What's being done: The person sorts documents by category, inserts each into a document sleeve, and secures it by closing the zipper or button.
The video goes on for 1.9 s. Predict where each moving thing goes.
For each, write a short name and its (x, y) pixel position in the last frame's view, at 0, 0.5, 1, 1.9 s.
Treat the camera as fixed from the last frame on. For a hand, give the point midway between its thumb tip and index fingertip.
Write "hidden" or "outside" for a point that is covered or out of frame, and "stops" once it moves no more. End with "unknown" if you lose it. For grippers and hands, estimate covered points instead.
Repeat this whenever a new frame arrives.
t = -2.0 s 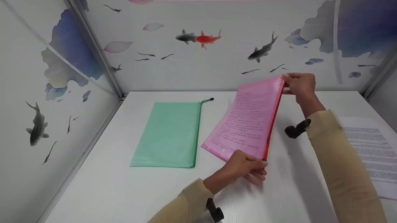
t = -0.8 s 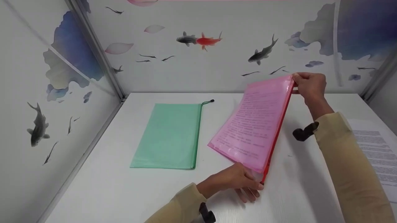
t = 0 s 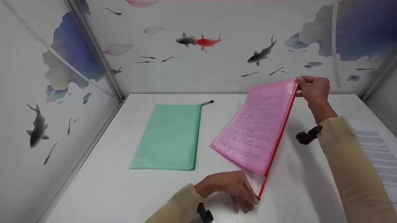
pink zipper document sleeve: (257, 125) (257, 122) (253, 125) (247, 127)
left hand: (258, 203) (249, 198) (238, 178) (215, 150)
right hand: (300, 78) (302, 77) (300, 83) (302, 112)

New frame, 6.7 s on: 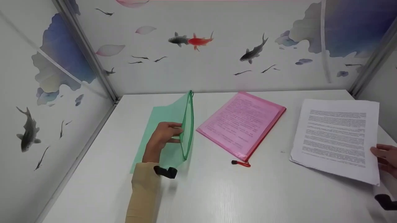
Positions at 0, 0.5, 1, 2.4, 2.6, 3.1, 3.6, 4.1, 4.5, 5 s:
stack of printed white papers: hidden hidden (313, 112) (273, 103) (263, 104) (242, 106) (229, 108) (225, 111) (223, 118) (223, 121)

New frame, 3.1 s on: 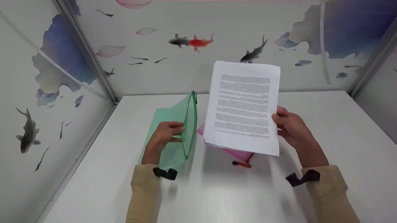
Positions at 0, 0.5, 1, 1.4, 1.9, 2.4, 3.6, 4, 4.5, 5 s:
stack of printed white papers: (243, 107) (229, 109) (226, 113) (224, 119) (224, 122) (222, 126) (226, 125) (224, 124) (221, 123) (216, 124)
left hand: (187, 127) (188, 127) (188, 127) (189, 127) (190, 127) (191, 128) (201, 137) (202, 137) (203, 134) (198, 131)
right hand: (272, 112) (260, 114) (255, 117) (253, 121) (253, 120) (252, 120) (255, 116) (253, 116) (248, 118) (243, 120)

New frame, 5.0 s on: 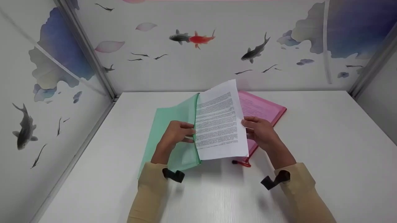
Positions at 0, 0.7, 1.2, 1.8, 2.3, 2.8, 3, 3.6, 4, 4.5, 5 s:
green zipper document sleeve: (169, 121) (174, 117) (176, 117) (176, 117) (177, 116) (177, 116) (176, 116) (177, 116) (181, 115) stops
stack of printed white papers: (216, 123) (213, 125) (212, 126) (210, 126) (209, 128) (207, 128) (205, 128) (203, 128) (202, 129) (202, 126) (203, 126)
right hand: (244, 119) (237, 122) (233, 124) (228, 126) (225, 127) (221, 127) (219, 126) (213, 126) (208, 127) (206, 127) (205, 127)

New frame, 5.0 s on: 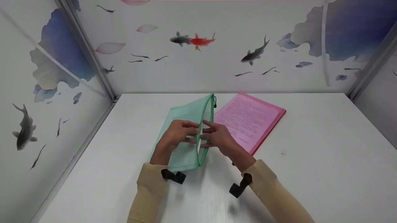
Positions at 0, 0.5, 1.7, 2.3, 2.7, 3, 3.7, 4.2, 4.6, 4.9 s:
green zipper document sleeve: (184, 116) (185, 116) (187, 146) (189, 150) (190, 152) (190, 128) (189, 138) (189, 139) stops
stack of printed white papers: (203, 127) (201, 130) (201, 128) (206, 135) (210, 137) (188, 131) (187, 138) (187, 139) stops
left hand: (203, 129) (201, 128) (198, 127) (204, 132) (208, 138) (213, 146) (217, 154) (220, 156) (222, 153) (227, 153)
right hand: (205, 128) (210, 127) (221, 99) (217, 92) (221, 95) (223, 97) (222, 102) (224, 103) stops

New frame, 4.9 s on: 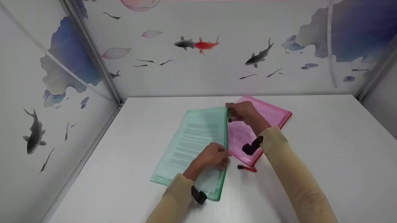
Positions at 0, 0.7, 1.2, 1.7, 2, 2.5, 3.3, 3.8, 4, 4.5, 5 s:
green zipper document sleeve: (196, 145) (192, 145) (193, 144) (194, 144) (195, 144) (196, 144) (201, 143) (205, 141) stops
stack of printed white papers: (194, 145) (192, 145) (192, 144) (193, 144) (194, 144) (195, 144) (201, 143) (204, 141) stops
left hand: (232, 156) (234, 123) (234, 123) (235, 127) (236, 129) (236, 135) (234, 157) (231, 172) (231, 176) (226, 185) (223, 195)
right hand: (229, 108) (230, 108) (230, 108) (231, 107) (232, 106) (237, 105) (241, 102) (243, 99) (242, 98) (243, 95) (245, 95)

